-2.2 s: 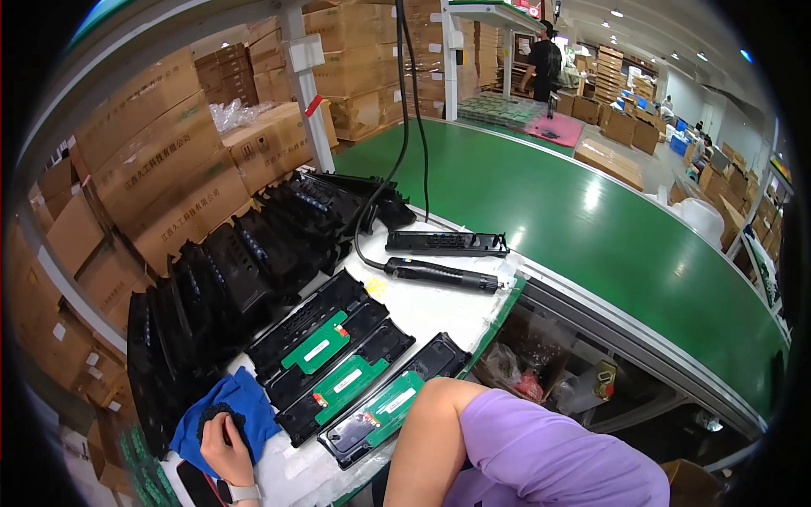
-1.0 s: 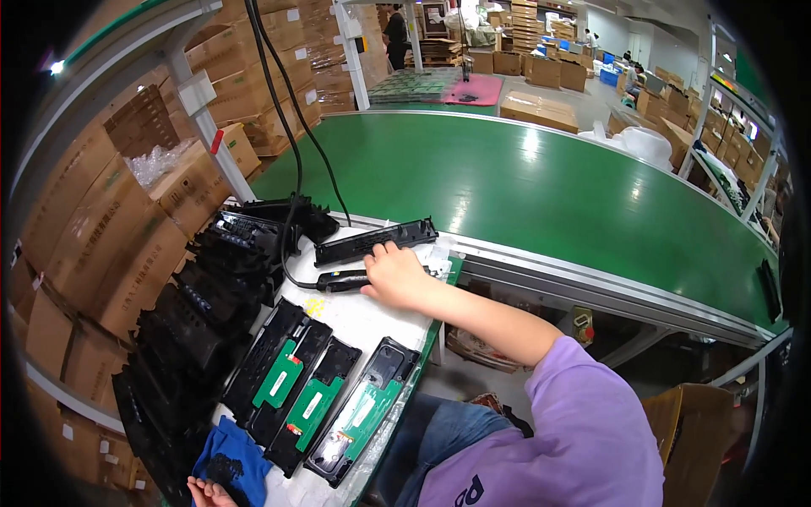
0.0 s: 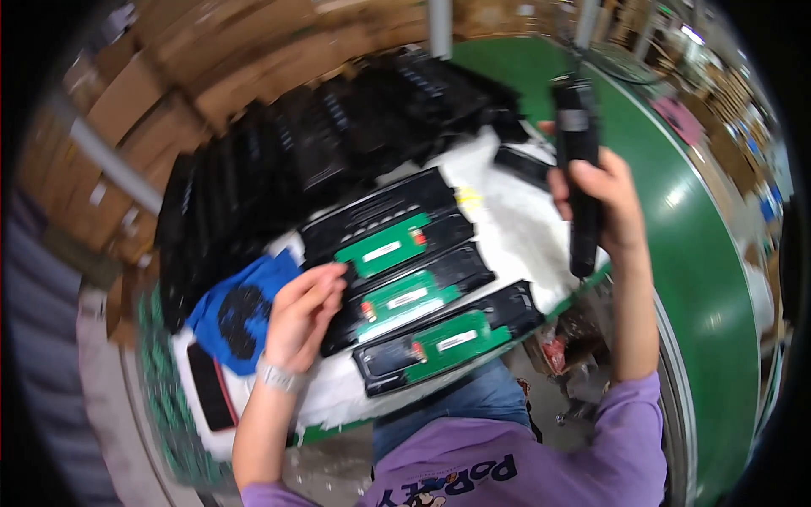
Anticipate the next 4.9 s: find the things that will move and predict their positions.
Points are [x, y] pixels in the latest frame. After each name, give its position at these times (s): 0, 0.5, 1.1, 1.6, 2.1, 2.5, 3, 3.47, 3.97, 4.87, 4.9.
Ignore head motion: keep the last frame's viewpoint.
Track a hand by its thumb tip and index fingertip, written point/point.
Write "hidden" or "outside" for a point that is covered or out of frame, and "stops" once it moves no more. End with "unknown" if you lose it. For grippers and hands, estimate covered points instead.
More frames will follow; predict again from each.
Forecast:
black electric screwdriver: [580, 171] [405, 122] [385, 150] [353, 129] [318, 151] [322, 158] [378, 136] [366, 146] [359, 137] [341, 151] [351, 140]
left hand: [327, 279]/[337, 268] [341, 288]/[350, 277] [346, 299]/[346, 288] [308, 279]/[321, 270] [305, 272]/[321, 279] [314, 278]/[317, 272] [318, 280]/[328, 286] [334, 290]/[340, 290] [286, 275]/[305, 270] [312, 283]/[319, 280] [308, 282]/[315, 278]
right hand: [570, 162]/[542, 139] [441, 72]/[350, 81] [386, 97]/[334, 116] [315, 149]/[323, 157] [284, 179]/[301, 181] [289, 190]/[301, 188] [404, 86]/[332, 112] [374, 113]/[318, 141] [317, 165]/[316, 157] [303, 192]/[308, 182] [313, 175]/[309, 166]

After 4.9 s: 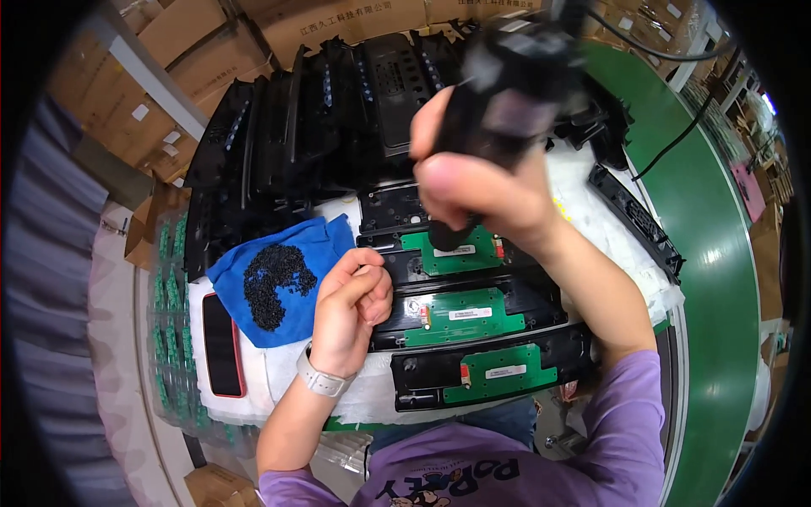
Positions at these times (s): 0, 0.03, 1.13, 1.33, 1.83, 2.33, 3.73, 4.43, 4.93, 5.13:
black electric screwdriver: [488, 133] [511, 126] [553, 186] [556, 181] [478, 167] [445, 185] [555, 163] [552, 168] [559, 148] [535, 104]
left hand: [376, 263]/[385, 263] [372, 261]/[380, 259] [385, 270]/[405, 292] [375, 264]/[407, 275] [337, 250]/[357, 239] [361, 259]/[374, 260] [392, 276]/[422, 297] [385, 268]/[418, 301] [362, 253]/[414, 266] [381, 273]/[402, 256]
right hand: [425, 175]/[426, 157] [452, 157]/[435, 137] [609, 211]/[497, 150] [631, 185]/[522, 135] [410, 206]/[416, 172] [379, 237]/[393, 205] [595, 121]/[506, 103] [591, 136]/[501, 115] [584, 93]/[511, 86] [488, 108]/[483, 117]

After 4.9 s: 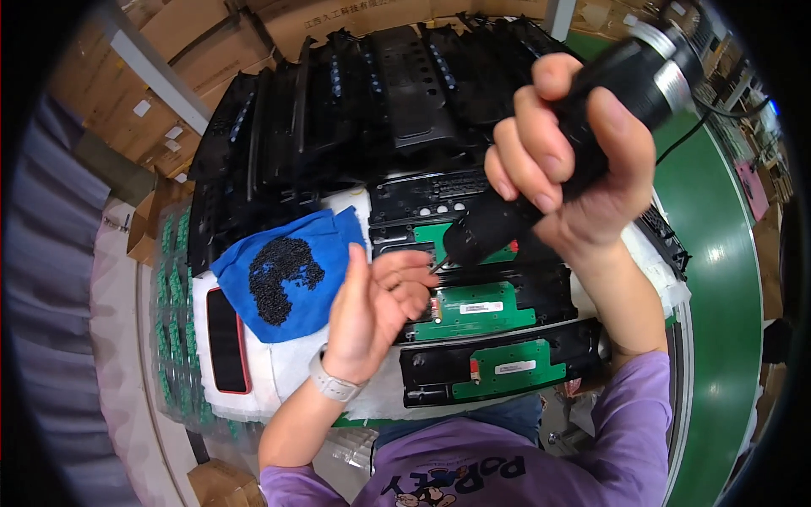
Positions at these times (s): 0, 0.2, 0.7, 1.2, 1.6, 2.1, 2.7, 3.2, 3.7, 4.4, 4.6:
black electric screwdriver: [580, 139] [553, 96] [520, 102] [542, 110] [604, 146] [577, 149] [533, 117] [511, 138] [607, 158] [591, 167] [590, 168]
left hand: [371, 247]/[425, 260] [391, 267]/[412, 250] [393, 261]/[416, 274] [402, 266]/[408, 270] [412, 277]/[418, 279] [417, 282]/[426, 286] [364, 255]/[383, 246] [375, 249]/[399, 260] [406, 274]/[411, 261] [412, 273]/[428, 281] [411, 271]/[426, 279]
right hand: [604, 86]/[532, 76] [507, 98]/[499, 108] [476, 113]/[483, 122] [500, 129]/[485, 120] [632, 127]/[537, 101] [582, 101]/[521, 94] [482, 134]/[482, 129] [462, 165]/[478, 166] [631, 157]/[554, 118] [617, 161]/[545, 130] [619, 158]/[545, 130]

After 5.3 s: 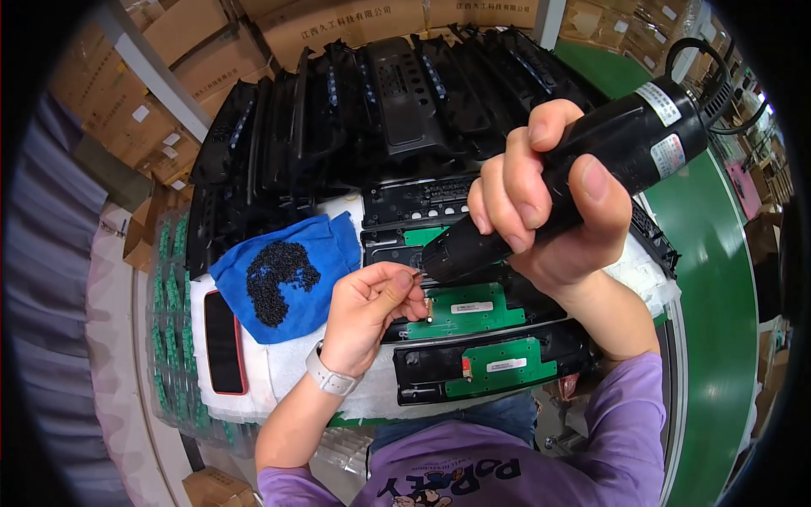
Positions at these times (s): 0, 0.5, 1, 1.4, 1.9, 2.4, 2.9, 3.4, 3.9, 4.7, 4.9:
black electric screwdriver: [570, 171] [545, 135] [493, 167] [486, 205] [548, 215] [588, 181] [581, 187] [572, 181] [443, 117] [389, 133] [387, 146]
left hand: [403, 273]/[418, 274] [385, 256]/[398, 250] [375, 252]/[387, 252] [373, 249]/[405, 246] [395, 259]/[435, 263] [422, 284]/[426, 277] [423, 286]/[420, 285] [422, 288]/[417, 278] [278, 279]/[262, 274] [281, 263]/[287, 265] [283, 257]/[293, 259]
right hand: [596, 164]/[537, 126] [507, 136]/[492, 148] [439, 202]/[451, 193] [429, 242]/[437, 206] [565, 251]/[497, 190] [656, 174]/[574, 131] [646, 171]/[566, 134] [627, 129]/[569, 106] [394, 130]/[397, 127] [342, 163]/[364, 167] [340, 176]/[359, 174]

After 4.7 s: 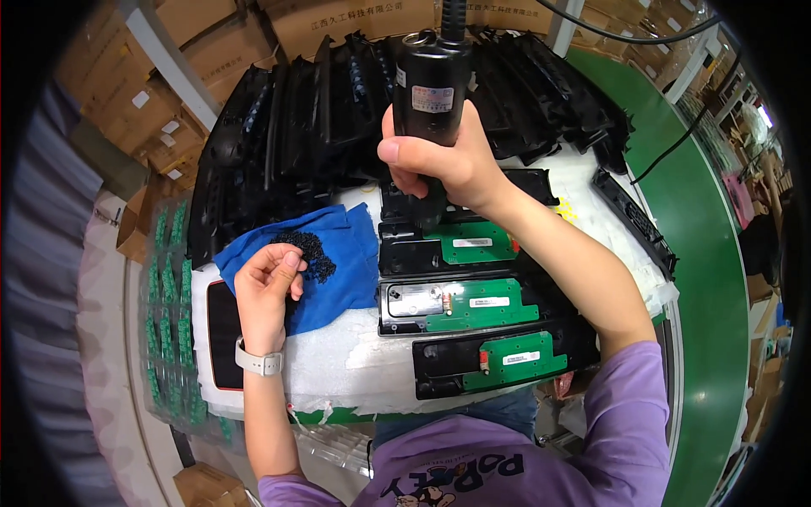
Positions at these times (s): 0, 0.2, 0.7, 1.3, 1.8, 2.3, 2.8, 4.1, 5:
black electric screwdriver: [430, 124] [427, 136] [424, 146] [651, 194] [643, 206] [641, 205] [599, 172] [641, 195] [614, 153]
left hand: [295, 253]/[300, 255] [298, 247]/[307, 249] [376, 230]/[387, 235] [466, 259]/[468, 258] [468, 267]/[472, 269] [477, 278]/[477, 273] [415, 244]/[425, 244] [461, 275]/[466, 263] [410, 254]/[430, 241]
right hand: [383, 150]/[400, 155] [380, 163]/[396, 163] [385, 177]/[394, 168] [676, 164]/[652, 143] [667, 185]/[641, 163] [668, 173]/[645, 160] [565, 169]/[550, 156] [669, 168]/[644, 156] [588, 139]/[575, 131]

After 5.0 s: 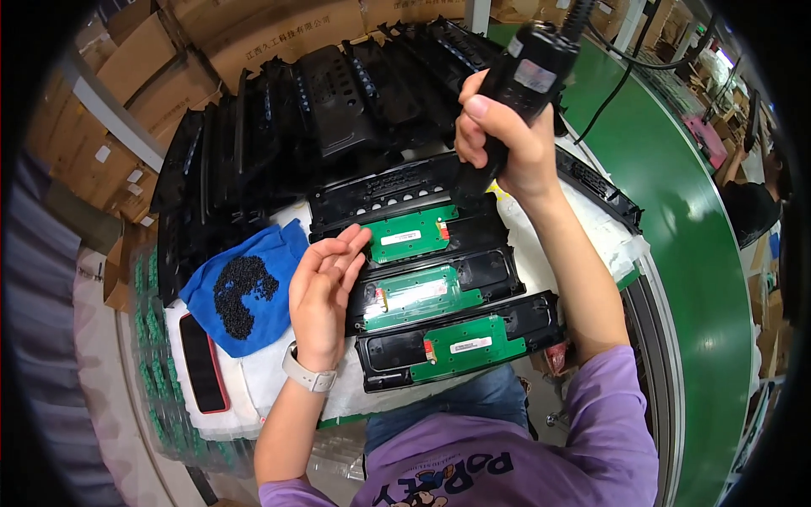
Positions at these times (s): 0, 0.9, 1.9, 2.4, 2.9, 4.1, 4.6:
black electric screwdriver: [511, 108] [483, 102] [520, 110] [541, 172] [524, 156] [494, 202] [594, 154]
left hand: [333, 259]/[351, 242] [336, 248]/[359, 250] [366, 258]/[369, 248] [404, 295]/[405, 287] [438, 328]/[416, 263] [426, 324]/[420, 298] [463, 372]/[476, 331]
right hand: [472, 101]/[464, 98] [444, 99]/[453, 113] [495, 107]/[464, 100] [602, 131]/[512, 113] [534, 118]/[473, 127] [441, 267]/[432, 213] [668, 145]/[601, 101]

